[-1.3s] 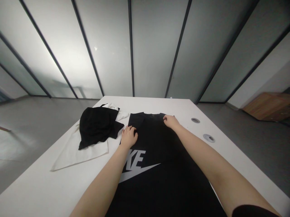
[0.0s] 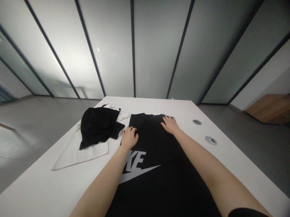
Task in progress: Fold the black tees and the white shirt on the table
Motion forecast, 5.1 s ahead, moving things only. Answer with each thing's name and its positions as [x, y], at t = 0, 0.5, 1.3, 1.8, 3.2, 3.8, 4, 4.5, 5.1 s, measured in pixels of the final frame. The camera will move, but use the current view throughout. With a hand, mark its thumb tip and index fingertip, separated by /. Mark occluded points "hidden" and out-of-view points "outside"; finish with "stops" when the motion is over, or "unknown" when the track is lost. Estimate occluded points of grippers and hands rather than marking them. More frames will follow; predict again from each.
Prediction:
black Nike T-shirt: [156, 158] [156, 158] [155, 157] [154, 155] [154, 132] [154, 133] [154, 133] [155, 134] [155, 145]
left hand: [136, 134]/[137, 131] [136, 134]/[137, 131] [138, 134]/[137, 128] [139, 133]/[136, 127] [146, 134]/[141, 127] [138, 147]/[136, 137] [135, 145]/[133, 136] [149, 167]/[147, 147] [143, 149]/[141, 138]
right hand: [160, 124]/[162, 118] [162, 123]/[167, 117] [160, 128]/[163, 123] [159, 131]/[163, 125] [162, 135]/[164, 128] [167, 150]/[168, 140] [176, 144]/[179, 137] [160, 167]/[158, 147] [168, 149]/[166, 140]

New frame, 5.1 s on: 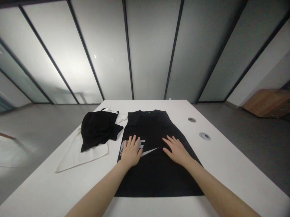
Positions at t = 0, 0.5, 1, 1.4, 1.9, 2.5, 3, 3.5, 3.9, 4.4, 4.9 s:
black Nike T-shirt: [152, 143] [154, 159] [154, 169] [155, 183] [155, 180] [155, 180] [154, 175] [153, 167] [152, 161] [151, 153] [151, 151]
left hand: [141, 148]/[139, 138] [138, 165]/[136, 152] [142, 145]/[138, 135] [144, 156]/[139, 143] [143, 132]/[138, 126] [144, 133]/[140, 127] [151, 138]/[145, 131] [149, 131]/[142, 125] [147, 128]/[141, 122] [140, 125]/[135, 122] [137, 129]/[132, 125]
right hand: [164, 147]/[163, 138] [174, 166]/[174, 156] [163, 142]/[166, 134] [164, 152]/[166, 143] [159, 134]/[161, 127] [158, 133]/[162, 126] [157, 130]/[160, 124] [155, 131]/[157, 125] [157, 134]/[161, 128] [157, 128]/[161, 123] [160, 128]/[157, 126]

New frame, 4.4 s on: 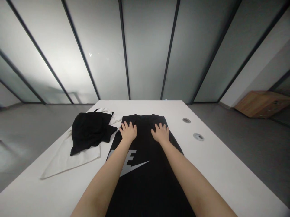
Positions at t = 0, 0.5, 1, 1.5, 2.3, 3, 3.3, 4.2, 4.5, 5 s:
black Nike T-shirt: [146, 155] [145, 153] [146, 149] [146, 150] [146, 151] [142, 152] [141, 153] [139, 153] stops
left hand: [135, 126]/[130, 123] [132, 131]/[126, 126] [131, 128]/[126, 124] [154, 131]/[156, 132] [162, 129]/[161, 131] [151, 124]/[151, 126] [147, 128]/[145, 128] [146, 125]/[143, 119] [145, 126]/[146, 121] [152, 133]/[147, 126]
right hand: [152, 129]/[156, 124] [155, 129]/[152, 127] [163, 150]/[166, 144] [176, 152]/[180, 147] [168, 159]/[164, 150] [156, 172]/[150, 159] [157, 175]/[150, 165] [163, 207]/[154, 197] [151, 179]/[143, 176] [148, 200]/[145, 161]

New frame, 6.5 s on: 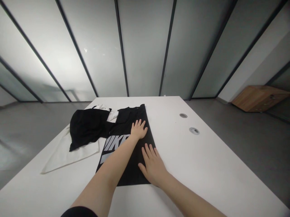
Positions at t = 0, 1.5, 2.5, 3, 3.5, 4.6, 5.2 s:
black Nike T-shirt: [129, 139] [127, 139] [128, 139] [129, 143] [129, 146] [129, 150] [129, 158]
left hand: [147, 128]/[144, 121] [141, 124]/[143, 121] [153, 138]/[152, 132] [159, 156]/[154, 143] [159, 165]/[153, 151] [168, 184]/[158, 163] [155, 151]/[151, 139]
right hand: [139, 164]/[142, 148] [137, 167]/[138, 152] [157, 151]/[152, 153] [158, 145]/[153, 146] [157, 145]/[152, 145] [145, 134]/[143, 129] [149, 135]/[146, 130]

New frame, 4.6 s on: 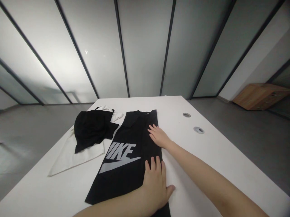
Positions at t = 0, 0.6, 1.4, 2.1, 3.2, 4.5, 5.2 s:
black Nike T-shirt: [135, 151] [134, 158] [135, 162] stops
left hand: [176, 184]/[165, 163] [161, 151]/[156, 139] [162, 156]/[156, 143] stops
right hand: [150, 134]/[147, 129] [153, 135]/[150, 131] [152, 123]/[153, 118] [151, 121]/[152, 116] [157, 119]/[157, 117] [161, 117]/[159, 114] [154, 120]/[154, 121]

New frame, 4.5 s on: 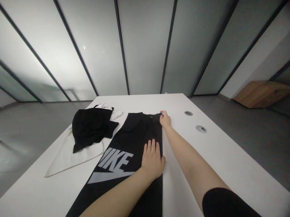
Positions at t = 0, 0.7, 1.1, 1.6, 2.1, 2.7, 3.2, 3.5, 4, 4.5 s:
black Nike T-shirt: [135, 161] [135, 161] [135, 161] [135, 161] [135, 161] [135, 160] [137, 155] [138, 146] [142, 137] [143, 128]
right hand: [162, 116]/[160, 112] [155, 119]/[154, 119] [152, 119]/[153, 116] [158, 115]/[157, 112] [147, 130]/[152, 123] [152, 118]/[154, 114] [149, 124]/[149, 120] [149, 124]/[151, 118] [151, 116]/[152, 110] [148, 117]/[148, 115]

